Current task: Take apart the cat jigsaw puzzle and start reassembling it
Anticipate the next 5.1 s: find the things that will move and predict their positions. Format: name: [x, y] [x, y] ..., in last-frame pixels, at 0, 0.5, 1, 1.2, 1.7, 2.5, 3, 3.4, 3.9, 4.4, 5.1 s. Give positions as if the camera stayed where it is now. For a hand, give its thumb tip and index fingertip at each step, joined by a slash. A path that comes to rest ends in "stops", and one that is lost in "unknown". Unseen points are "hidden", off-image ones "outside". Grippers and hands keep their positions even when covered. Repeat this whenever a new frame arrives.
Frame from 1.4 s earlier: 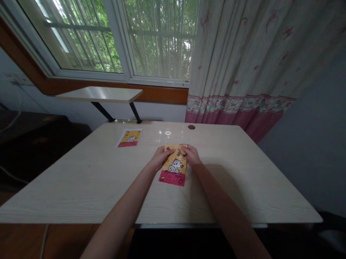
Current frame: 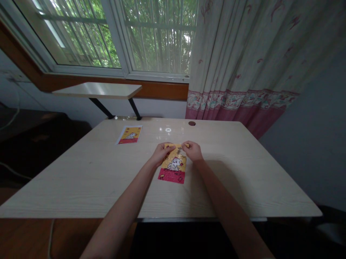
left hand: [176, 148]/[175, 149] [174, 146]/[174, 148] [172, 148]/[171, 144] [170, 150]/[171, 143] [175, 149]/[176, 144] [177, 146]/[177, 145] [177, 147]/[176, 143] [180, 147]/[177, 148] [180, 147]/[179, 147] [177, 146]/[178, 146] [176, 144]/[175, 139]
right hand: [183, 145]/[181, 147] [189, 143]/[187, 144] [187, 154]/[187, 152] [187, 150]/[187, 148] [184, 145]/[183, 142] [177, 149]/[176, 146] [182, 143]/[183, 143] [179, 145]/[182, 144] [182, 144]/[182, 143] [183, 146]/[182, 145] [185, 143]/[185, 145]

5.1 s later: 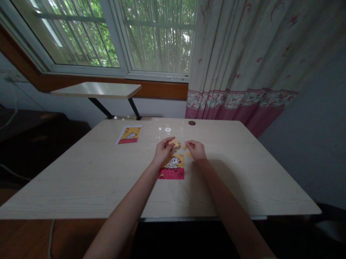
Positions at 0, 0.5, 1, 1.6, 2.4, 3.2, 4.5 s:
yellow puzzle piece with red markings: hidden hidden hidden hidden hidden [175, 149] [147, 145]
left hand: [176, 144]/[175, 138] [178, 145]/[177, 141] [178, 144]/[176, 142] [179, 145]/[176, 141] [178, 144]/[175, 142] [179, 144]/[176, 144] [147, 144]/[147, 144]
right hand: [185, 143]/[185, 145] [180, 145]/[181, 144] [181, 144]/[182, 144] [181, 144]/[182, 144] [181, 143]/[182, 142] [178, 146]/[180, 144] [196, 145]/[194, 143]

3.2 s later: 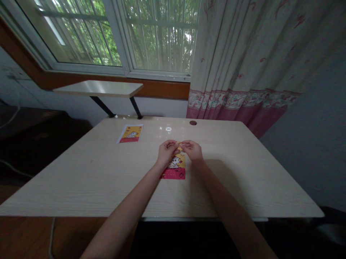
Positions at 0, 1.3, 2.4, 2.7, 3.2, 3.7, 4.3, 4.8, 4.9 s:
yellow puzzle piece with red markings: [176, 149] [149, 144] [123, 150] stops
small yellow puzzle piece: hidden [186, 146] [186, 146] [186, 146] [186, 146] [186, 146] [187, 145] [183, 146] [175, 143]
left hand: [181, 144]/[177, 144] [148, 143]/[148, 143] [185, 150]/[185, 150] [186, 147]/[185, 148] [184, 151]/[183, 149] [183, 143]/[182, 144] [184, 147]/[186, 146] [182, 147]/[183, 147] [173, 144]/[174, 144]
right hand: [180, 145]/[181, 144] [197, 145]/[196, 143] [193, 149]/[190, 148] [194, 151]/[190, 150] [192, 152]/[192, 151] [195, 152]/[195, 149] [194, 152]/[193, 152] [192, 160]/[189, 155] [192, 160]/[189, 155]

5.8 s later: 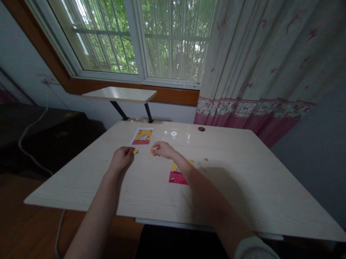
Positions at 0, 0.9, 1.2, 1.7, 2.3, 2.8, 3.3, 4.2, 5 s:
small yellow puzzle piece: [153, 150] [145, 148] [144, 153] [145, 153] [145, 153] [145, 153] [145, 153] hidden hidden
yellow puzzle piece with red markings: [205, 159] [205, 159] [205, 159] [205, 161] [205, 162] [208, 162] [205, 160] [149, 149] hidden
left hand: [132, 150]/[134, 150] [138, 150]/[139, 149] [137, 152]/[140, 150] [141, 156]/[142, 153] [140, 150]/[139, 147] [200, 167]/[198, 163] [187, 150]/[184, 152] [137, 149]/[138, 150] [152, 153]/[152, 151]
right hand: [151, 152]/[151, 151] [141, 151]/[144, 148] [143, 150]/[142, 150] [199, 157]/[196, 153] [206, 167]/[202, 161] [208, 167]/[208, 163] [203, 162]/[204, 161] [148, 150]/[148, 149] [187, 157]/[185, 152]

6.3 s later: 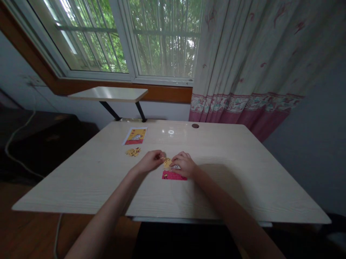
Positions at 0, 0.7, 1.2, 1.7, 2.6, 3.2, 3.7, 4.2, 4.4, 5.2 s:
yellow and pink cat jigsaw puzzle: [174, 170] [174, 170] [174, 170] [174, 170] [174, 170] [178, 170] [181, 169] stops
yellow puzzle fragment: [164, 158] [172, 156] [160, 153] [126, 156] hidden hidden hidden hidden hidden hidden
yellow and white puzzle fragment: hidden hidden hidden hidden hidden hidden hidden [195, 154] [191, 153] [187, 153]
left hand: [165, 160]/[163, 161] [171, 154]/[170, 153] [161, 153]/[159, 151] [127, 160]/[126, 156] [133, 154]/[134, 150] [139, 152]/[140, 147] [178, 173]/[178, 160] [176, 170]/[180, 157] [183, 163]/[184, 155] [189, 156]/[188, 153]
right hand: [170, 172]/[170, 167] [176, 154]/[176, 157] [171, 156]/[172, 157] [165, 159]/[166, 157] [139, 155]/[140, 152] [185, 171]/[183, 158] [186, 169]/[184, 157] [191, 157]/[191, 155] [191, 154]/[191, 151] [188, 152]/[190, 150]

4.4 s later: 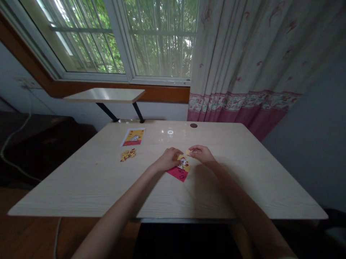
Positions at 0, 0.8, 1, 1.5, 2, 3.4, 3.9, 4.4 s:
yellow and pink cat jigsaw puzzle: [180, 168] [181, 169] [181, 169] [181, 169] [181, 169] [183, 168] [184, 159] [183, 160]
yellow and white puzzle fragment: [189, 153] [186, 153] [186, 153] [182, 154] [183, 154] hidden hidden hidden
left hand: [181, 162]/[183, 155] [188, 156]/[186, 153] [189, 156]/[185, 154] [185, 155]/[182, 154] [185, 155]/[184, 153] [176, 170]/[174, 163] [181, 154]/[178, 154] [182, 154]/[181, 153]
right hand: [189, 153]/[189, 151] [187, 152]/[189, 150] [188, 151]/[189, 148] [190, 150]/[191, 145] [186, 155]/[183, 153] [187, 166]/[184, 156] [186, 154]/[186, 150] [192, 147]/[191, 147]

